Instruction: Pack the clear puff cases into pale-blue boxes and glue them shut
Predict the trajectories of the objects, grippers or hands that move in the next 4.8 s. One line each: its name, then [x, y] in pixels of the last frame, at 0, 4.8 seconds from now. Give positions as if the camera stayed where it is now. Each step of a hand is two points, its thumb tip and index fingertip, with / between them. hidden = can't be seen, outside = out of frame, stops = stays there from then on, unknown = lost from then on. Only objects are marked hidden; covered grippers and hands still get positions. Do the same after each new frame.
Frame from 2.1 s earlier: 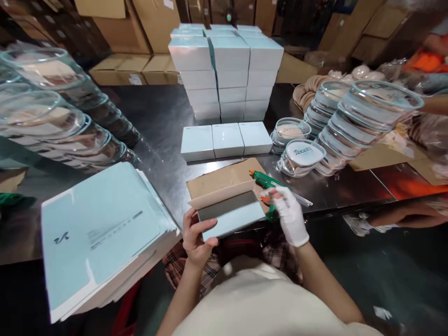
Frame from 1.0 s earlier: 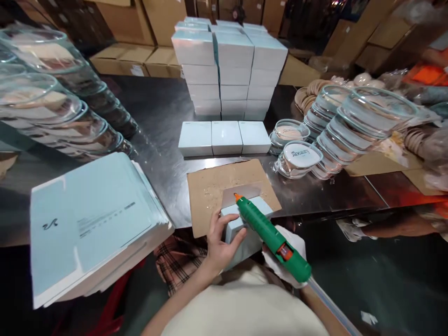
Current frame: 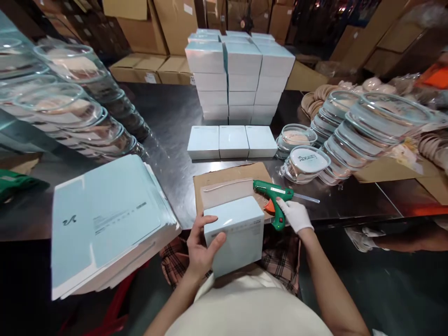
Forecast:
pale-blue box: [234, 233] [263, 133]
pale-blue box: [105, 219] [249, 256]
left hand: [223, 232]/[215, 222] [239, 276]/[233, 256]
right hand: [275, 195]/[278, 208] [269, 239]/[278, 222]

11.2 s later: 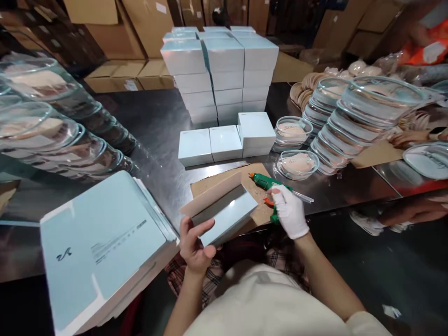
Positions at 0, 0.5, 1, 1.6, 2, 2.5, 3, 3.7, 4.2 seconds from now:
green hot glue gun: [267, 185] [278, 186] [282, 238] [285, 209] [271, 190] stops
pale-blue box: [223, 213] [229, 236] [247, 240] [241, 240] [244, 247] [242, 248] [231, 219] [227, 131] [224, 133]
pale-blue box: [102, 245] [102, 245] [102, 245] [102, 245] [102, 245] [102, 245] [102, 245] [183, 232] [233, 224]
left hand: [209, 252]/[207, 225] [214, 241]/[209, 229] [241, 230]/[237, 222] [233, 234]/[228, 226] [230, 238]/[227, 229] [223, 233]/[223, 228] [172, 210]/[187, 198] unknown
right hand: [267, 190]/[265, 195] [278, 201]/[281, 200] [271, 245]/[271, 240] [275, 217]/[277, 218] [270, 197]/[270, 194] [259, 237]/[246, 222] [249, 239]/[244, 240] [229, 144]/[224, 134] [267, 204]/[265, 197]

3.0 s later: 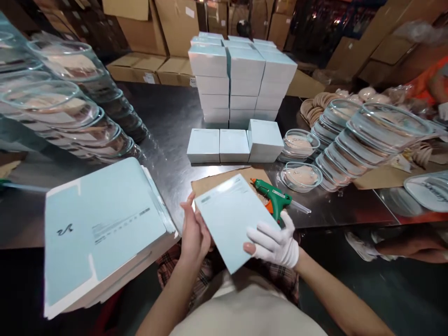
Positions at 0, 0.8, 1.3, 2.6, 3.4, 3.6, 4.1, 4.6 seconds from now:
green hot glue gun: [274, 196] [274, 196] [274, 196] [274, 196] [274, 196] [274, 196] [275, 199] [296, 250]
pale-blue box: [234, 220] [238, 136] stops
pale-blue box: [103, 227] [187, 226] [237, 225] [239, 273] [245, 264] [251, 256] [238, 248] [247, 248]
right hand: [247, 244]/[243, 243] [238, 148]/[234, 138] [272, 211]/[273, 203] [271, 269]/[250, 273] [265, 261]/[256, 241] [271, 239]/[278, 229] [273, 212]/[279, 216] [276, 253]/[277, 249]

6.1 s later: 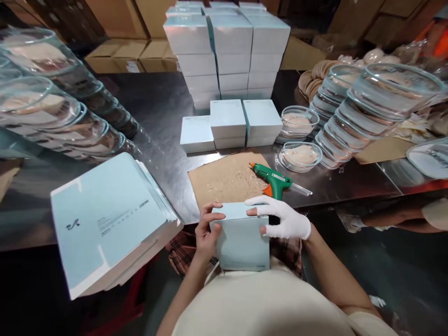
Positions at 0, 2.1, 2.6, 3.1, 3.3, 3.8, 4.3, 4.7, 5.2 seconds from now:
green hot glue gun: [272, 179] [272, 179] [272, 179] [272, 179] [275, 180] [303, 189] [264, 213] [280, 180] [272, 186]
pale-blue box: [242, 236] [237, 202] [235, 209] [235, 206] [232, 201] [246, 219] [244, 223] [241, 221] [245, 224]
clear puff case with beige puff: [301, 156] [233, 183] [235, 213] hidden hidden hidden hidden hidden hidden
left hand: [219, 224]/[220, 217] [212, 218]/[214, 190] [213, 227]/[217, 209] [221, 236]/[216, 209] [224, 222]/[214, 207] [238, 210]/[232, 203] [242, 213]/[236, 205] [232, 213]/[225, 205] [232, 214]/[219, 203]
right hand: [260, 234]/[248, 216] [279, 163]/[278, 139] [270, 233]/[245, 203] [278, 192]/[282, 197] [275, 195]/[280, 198] [280, 208]/[281, 210] [262, 221]/[266, 222] [276, 187]/[270, 194] [259, 186]/[251, 180]

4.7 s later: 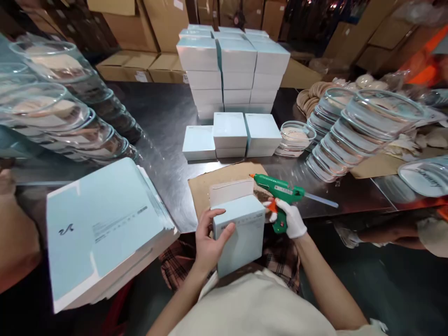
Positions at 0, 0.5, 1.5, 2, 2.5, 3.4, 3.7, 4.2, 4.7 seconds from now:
green hot glue gun: [279, 191] [272, 198] [272, 198] [272, 198] [272, 198] [272, 198] [272, 198] [272, 198] [270, 191]
pale-blue box: [239, 231] [244, 234] [188, 176] [196, 127] [198, 131] stops
pale-blue box: [102, 226] [102, 226] [102, 226] [110, 216] [220, 220] [231, 259] [229, 264] [241, 239] [238, 240]
left hand: [231, 223]/[224, 214] [231, 223]/[219, 212] [109, 271]/[36, 238] [82, 229]/[52, 243] [167, 249]/[171, 231] [226, 275]/[227, 241] [216, 276]/[219, 250] [223, 259]/[224, 239] [227, 238]/[225, 232]
right hand: [274, 198]/[268, 204] [258, 197]/[251, 190] [214, 198]/[204, 179] [203, 142]/[199, 129] [277, 188]/[278, 181] [260, 257]/[240, 263] [282, 259]/[264, 250] [272, 244]/[260, 224] [273, 205]/[281, 212]

